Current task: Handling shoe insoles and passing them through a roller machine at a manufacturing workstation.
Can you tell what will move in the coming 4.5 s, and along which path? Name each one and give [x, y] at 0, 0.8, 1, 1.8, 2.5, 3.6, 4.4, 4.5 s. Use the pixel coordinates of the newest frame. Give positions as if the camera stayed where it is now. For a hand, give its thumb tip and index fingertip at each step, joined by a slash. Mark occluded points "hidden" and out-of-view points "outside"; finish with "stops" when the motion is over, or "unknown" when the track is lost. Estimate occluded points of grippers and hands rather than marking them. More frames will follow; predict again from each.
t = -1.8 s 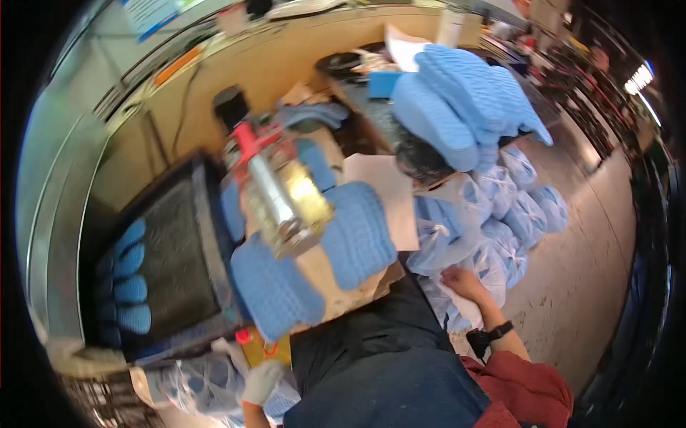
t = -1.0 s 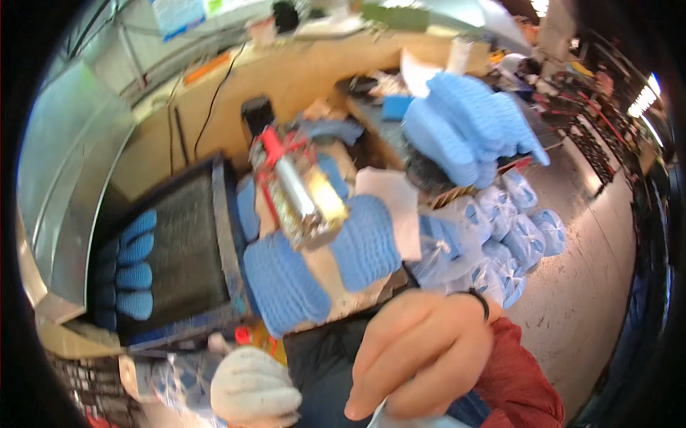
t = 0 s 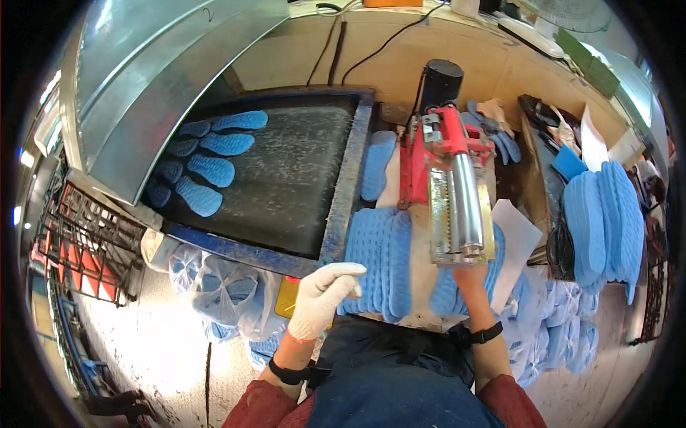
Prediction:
blue foam insole: [450, 276] [468, 199] [433, 210] [256, 203] [240, 203] stops
blue foam insole: hidden hidden hidden [515, 206] [433, 203] [264, 175] stops
blue foam insole: hidden hidden hidden hidden hidden [504, 207] [393, 237] [383, 261]
left hand: [344, 280]/[355, 274] [428, 195]/[415, 151] [407, 219]/[405, 193] [242, 204]/[235, 194] [403, 205]/[404, 181] [257, 159]/[248, 145] [386, 235]/[397, 222] [374, 248]/[400, 250]
right hand: [439, 252]/[444, 236] [514, 242]/[511, 233] [458, 262]/[453, 261] [500, 236]/[507, 224] [461, 257]/[464, 245] [507, 231]/[512, 215] [414, 268]/[413, 252] [406, 267]/[405, 251]

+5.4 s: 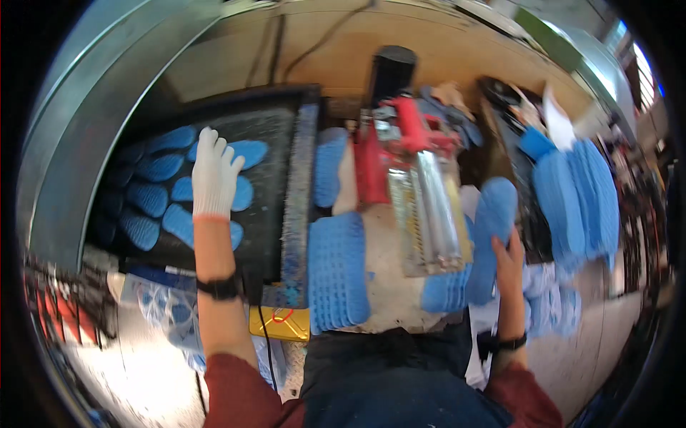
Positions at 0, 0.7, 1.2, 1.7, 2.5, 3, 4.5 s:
blue foam insole: [491, 235] [477, 219] [334, 189] [214, 134] [370, 167] stops
left hand: [219, 137]/[231, 128] [370, 194]/[386, 187] [305, 175]/[318, 170] [195, 142]/[197, 132] [275, 214]/[278, 210] [277, 209]/[266, 195] [274, 208]/[263, 197]
right hand: [496, 242]/[499, 223] [441, 261]/[451, 241] [451, 264]/[460, 245] [422, 261]/[431, 240] unknown

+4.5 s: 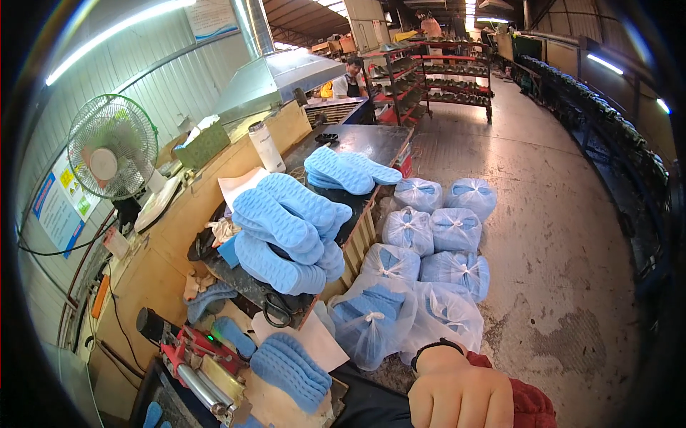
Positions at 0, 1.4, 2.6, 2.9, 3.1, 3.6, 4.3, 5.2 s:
right hand: outside [392, 302]/[393, 291] outside outside outside outside outside outside

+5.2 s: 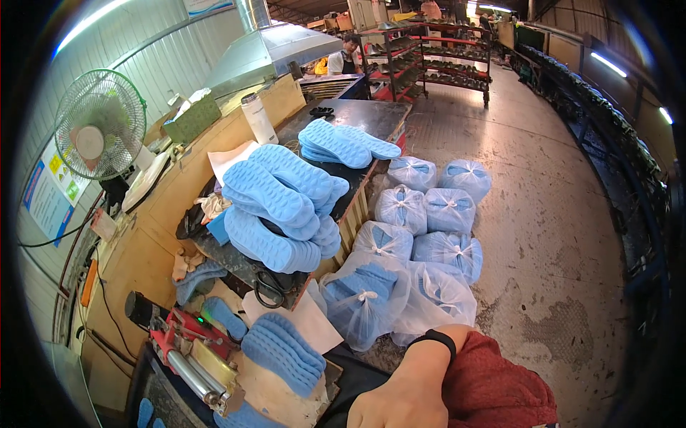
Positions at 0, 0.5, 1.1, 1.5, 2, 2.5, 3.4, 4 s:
blue foam insole: hidden hidden hidden hidden hidden hidden [208, 390] [320, 361]
right hand: outside outside outside outside outside outside outside [290, 348]/[283, 337]

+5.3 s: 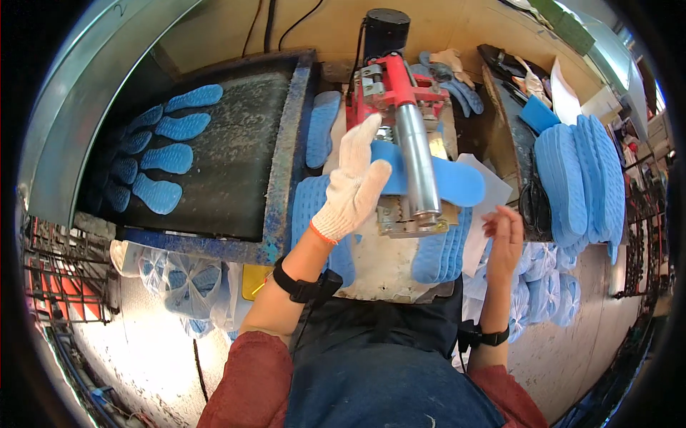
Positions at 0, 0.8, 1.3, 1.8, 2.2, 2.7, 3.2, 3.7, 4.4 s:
blue foam insole: [429, 177] [236, 187] [203, 182] stops
blue foam insole: [344, 257] [370, 244] [468, 198] [493, 233] [424, 169] [376, 196] [236, 151] [219, 144] [219, 144]
blue foam insole: hidden hidden hidden hidden hidden hidden [432, 265] [459, 166] [391, 181]
blue foam insole: hidden hidden hidden hidden hidden hidden [330, 234] [330, 234] [377, 237]
left hand: [381, 165]/[374, 119] [235, 185]/[218, 179] [229, 205]/[230, 185] [240, 223]/[247, 194] [374, 157]/[370, 100] [349, 198]/[362, 181] [210, 140]/[227, 128] [233, 134]/[241, 113] [339, 187]/[359, 175]
right hand: [492, 220]/[490, 208] [402, 223]/[402, 215] [482, 217]/[478, 185] [503, 255]/[485, 237] [451, 201]/[450, 171] [440, 234]/[451, 216] [437, 234]/[442, 220] [485, 193]/[480, 165] [409, 238]/[408, 228]

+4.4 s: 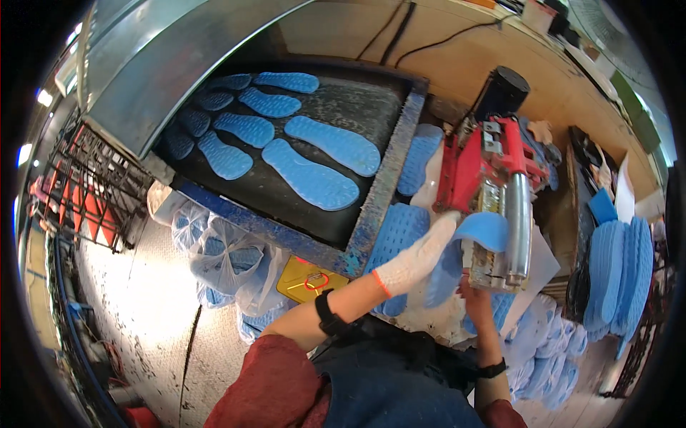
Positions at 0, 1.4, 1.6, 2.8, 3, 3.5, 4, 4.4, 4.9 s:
blue foam insole: [480, 230] [337, 107] stops
blue foam insole: [445, 276] [542, 235] [507, 229] [378, 93] [360, 84] stops
fanned stack of blue insoles: [397, 251] [397, 251] [397, 251] [397, 251] [397, 251] [381, 250] [388, 260] [412, 259] [415, 277]
fanned stack of blue insoles: [493, 309] [493, 309] [493, 309] [493, 309] [493, 309] [486, 306] [496, 300] [483, 305] [502, 296]
left hand: [444, 223]/[456, 216] [384, 179]/[406, 166] [495, 190]/[495, 151] [387, 85]/[362, 76] [391, 97]/[392, 90] [419, 213]/[414, 204] [425, 226]/[417, 203] [449, 221]/[446, 202] [453, 206]/[454, 199]
right hand: [465, 284]/[466, 274] [549, 266]/[560, 241] [531, 259]/[540, 232] [489, 302]/[500, 288] [487, 295]/[498, 280] [492, 282]/[514, 270] [490, 285]/[525, 270] [485, 283]/[516, 264] [473, 283]/[506, 266]

